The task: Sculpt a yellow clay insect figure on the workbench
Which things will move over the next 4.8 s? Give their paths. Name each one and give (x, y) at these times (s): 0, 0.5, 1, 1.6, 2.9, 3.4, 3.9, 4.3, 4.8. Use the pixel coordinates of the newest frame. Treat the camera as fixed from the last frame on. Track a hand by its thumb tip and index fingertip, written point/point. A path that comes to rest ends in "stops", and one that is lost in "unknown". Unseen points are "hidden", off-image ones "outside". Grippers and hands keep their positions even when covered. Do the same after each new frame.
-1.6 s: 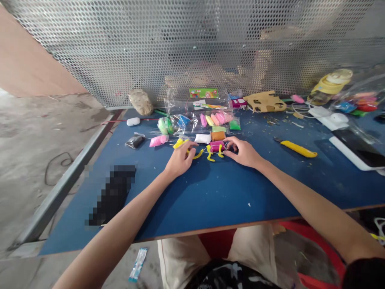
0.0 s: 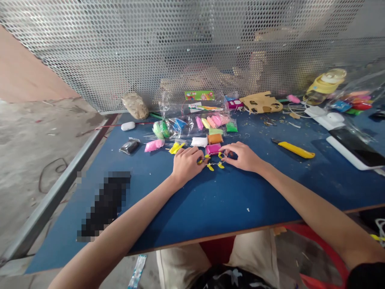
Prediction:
yellow clay lump: hidden hidden hidden hidden (196, 152) (197, 154) (196, 153) (195, 152) (215, 172)
left hand: (208, 157)/(201, 160) (205, 161)/(201, 158) (202, 159)/(200, 158) (204, 161)/(204, 159) (211, 162)/(212, 158) (213, 167)/(212, 162) (207, 158)/(208, 153) (199, 153)/(204, 150) (222, 173)/(224, 172)
right hand: (223, 158)/(219, 150) (223, 158)/(219, 151) (224, 158)/(220, 149) (228, 156)/(223, 148) (223, 160)/(223, 158) (223, 163)/(224, 162) (230, 154)/(222, 148) (235, 150)/(224, 144) (216, 177)/(207, 166)

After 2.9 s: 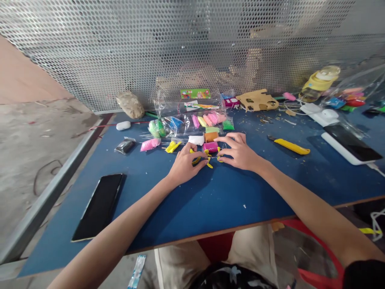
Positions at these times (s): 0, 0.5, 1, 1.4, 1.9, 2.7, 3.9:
yellow clay lump: (192, 151) (193, 153) (192, 152) (191, 151) (211, 170) hidden (208, 162)
left hand: (207, 161)/(208, 157) (209, 166)/(208, 161) (202, 157)/(204, 151) (194, 152)/(199, 149) (217, 171)/(220, 171) (221, 184)/(216, 189) (211, 164)/(213, 160)
right hand: (219, 159)/(219, 157) (219, 162)/(220, 160) (226, 152)/(218, 146) (231, 148)/(220, 142) (212, 176)/(202, 165) (215, 192)/(200, 180) (221, 169)/(211, 164)

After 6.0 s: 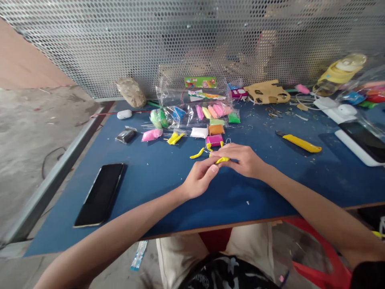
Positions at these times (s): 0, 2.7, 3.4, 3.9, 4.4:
yellow clay lump: (222, 161) (210, 201) (208, 199) (231, 169) (245, 160)
left hand: (219, 164)/(229, 162) (209, 165)/(232, 152) (206, 165)/(228, 178) (182, 139)/(208, 133) (240, 157)/(240, 149)

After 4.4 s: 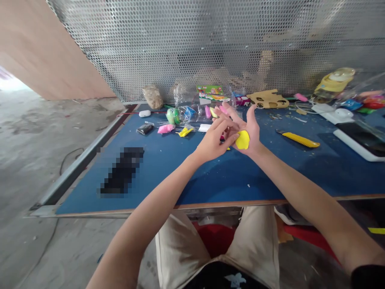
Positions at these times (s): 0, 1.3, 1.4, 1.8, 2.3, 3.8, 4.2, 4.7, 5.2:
yellow clay lump: (242, 140) (224, 118) (223, 119) (226, 120) (223, 122) (219, 116) (223, 119) (221, 119) (220, 120)
left hand: (238, 137)/(239, 131) (222, 118)/(221, 113) (221, 119)/(219, 113) (227, 127)/(223, 117) (223, 124)/(223, 117) (211, 113)/(207, 110) (218, 120)/(222, 115) (224, 124)/(223, 111) (222, 123)/(220, 117)
right hand: (250, 103)/(224, 104) (251, 103)/(232, 110) (237, 113)/(227, 112) (227, 121)/(227, 122) (230, 118)/(227, 116) (230, 116)/(229, 115) (228, 116)/(222, 116) (225, 121)/(220, 111) (225, 123)/(220, 118)

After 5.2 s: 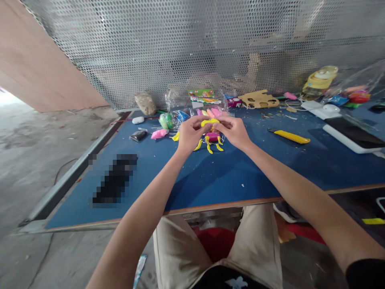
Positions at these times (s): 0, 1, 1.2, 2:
yellow clay lump: (210, 122) (197, 121) stops
left hand: (213, 125)/(211, 119) (206, 117)/(207, 118) (202, 114)/(206, 125) (201, 114)/(204, 119)
right hand: (214, 125)/(210, 121) (223, 117)/(214, 112) (224, 116)/(215, 114) (224, 115)/(217, 118)

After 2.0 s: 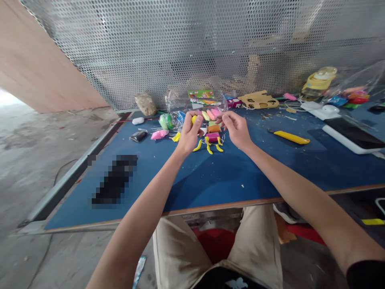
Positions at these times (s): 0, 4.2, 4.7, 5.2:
yellow clay lump: (195, 120) hidden hidden (219, 145)
right hand: (224, 116)/(216, 118) (183, 187)/(169, 157) unknown

